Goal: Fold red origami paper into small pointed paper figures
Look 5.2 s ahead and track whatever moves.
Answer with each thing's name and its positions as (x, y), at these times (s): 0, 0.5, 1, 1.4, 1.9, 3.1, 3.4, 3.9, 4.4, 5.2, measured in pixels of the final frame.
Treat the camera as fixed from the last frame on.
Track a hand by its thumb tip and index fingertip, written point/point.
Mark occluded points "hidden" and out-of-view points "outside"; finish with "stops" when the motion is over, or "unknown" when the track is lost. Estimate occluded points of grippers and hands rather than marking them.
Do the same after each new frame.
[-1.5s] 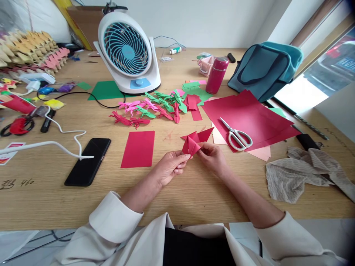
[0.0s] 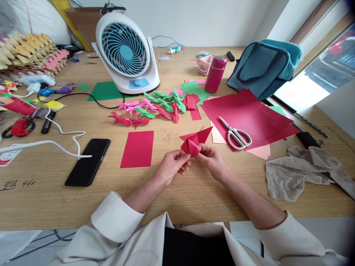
left hand: (194, 154)/(188, 160) (194, 154)/(188, 159) (194, 154)/(188, 161) (194, 154)/(192, 160) (194, 154)/(192, 159) (192, 156)/(189, 162) (194, 157)/(189, 158) (190, 156)/(188, 156) (190, 156)/(191, 152) (188, 155)/(186, 153)
right hand: (192, 151)/(197, 157) (191, 151)/(193, 157) (191, 152)/(192, 155) (193, 149)/(195, 156) (192, 150)/(194, 157) (189, 153)/(188, 154) (192, 152)/(189, 152) (186, 162)/(190, 161) stops

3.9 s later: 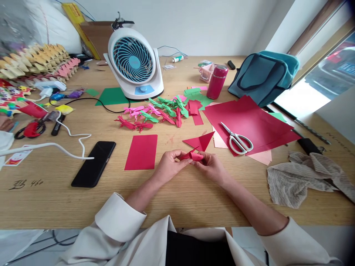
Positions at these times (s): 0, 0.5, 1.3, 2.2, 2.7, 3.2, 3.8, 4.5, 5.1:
left hand: (193, 160)/(191, 160) (193, 159)/(193, 156) (191, 158)/(189, 157) (194, 161)/(193, 159) (193, 162)/(190, 165) (192, 154)/(192, 148) (193, 159)/(189, 160) (191, 159)/(179, 166) (191, 158)/(183, 164)
right hand: (189, 166)/(192, 164) (190, 163)/(191, 164) (190, 163)/(191, 164) (189, 166)/(198, 169) (190, 167)/(199, 170) (189, 164)/(193, 167) (188, 162)/(193, 166) (189, 163)/(196, 167) (188, 167)/(191, 168)

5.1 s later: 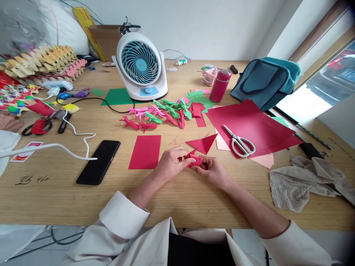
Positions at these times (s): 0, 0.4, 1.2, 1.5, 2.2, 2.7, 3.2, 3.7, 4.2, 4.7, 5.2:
left hand: (194, 159)/(186, 165) (194, 157)/(192, 162) (193, 154)/(189, 163) (195, 158)/(188, 164) (194, 153)/(190, 157) (194, 153)/(188, 160) (195, 154)/(194, 158) (191, 153)/(180, 164) (190, 151)/(178, 161) (189, 151)/(179, 162) (196, 157)/(186, 161)
right hand: (191, 168)/(194, 168) (191, 169)/(197, 170) (192, 169)/(199, 172) (192, 170)/(197, 173) (197, 159)/(202, 172) (191, 168)/(202, 173) (194, 166)/(198, 171) (193, 168)/(200, 172) stops

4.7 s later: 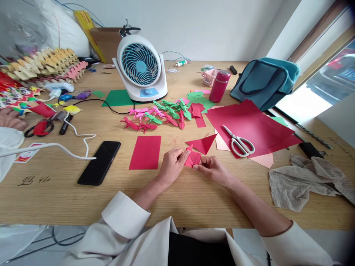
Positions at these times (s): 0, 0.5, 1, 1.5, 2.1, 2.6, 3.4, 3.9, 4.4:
left hand: (189, 151)/(179, 162) (195, 157)/(186, 161) (193, 155)/(190, 161) (192, 154)/(192, 158) (193, 154)/(193, 154) (192, 153)/(191, 155) (190, 151)/(193, 155) (193, 156)/(195, 153) (192, 152)/(190, 156)

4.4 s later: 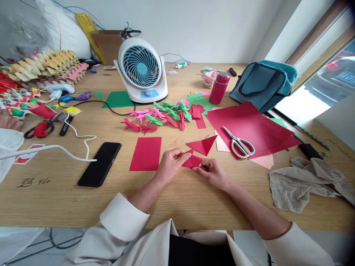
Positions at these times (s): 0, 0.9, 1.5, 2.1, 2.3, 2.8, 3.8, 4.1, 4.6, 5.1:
small folded red origami figure: (192, 160) (190, 160) (194, 152) (194, 154) (196, 156) (196, 157) (196, 159) (197, 160) (196, 159) (194, 157)
left hand: (192, 154)/(191, 158) (191, 152)/(187, 158) (199, 160)/(196, 159) (199, 161)/(195, 162) (200, 164)/(197, 164) (199, 165)/(197, 164) (198, 166)/(196, 166) (198, 167)/(197, 165) (198, 166)/(196, 166) (198, 164)/(196, 161)
right hand: (192, 170)/(201, 174) (193, 169)/(201, 175) (194, 165)/(200, 170) (198, 161)/(197, 162) (198, 160)/(200, 165) (199, 158)/(200, 162) (201, 157)/(202, 157) (202, 156)/(203, 158) (202, 155)/(202, 159) (201, 155)/(205, 162)

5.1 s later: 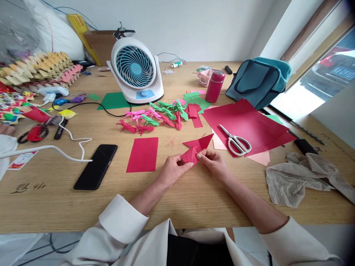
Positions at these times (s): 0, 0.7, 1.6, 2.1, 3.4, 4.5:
left hand: (194, 164)/(193, 161) (195, 162)/(193, 162) (193, 160)/(186, 167) (190, 158)/(187, 166) (187, 155)/(183, 164) (185, 152)/(183, 159)
right hand: (196, 154)/(201, 161) (194, 160)/(192, 161) (190, 164)/(193, 166) (190, 166)/(198, 168) (193, 161)/(192, 162) (191, 166)/(198, 170)

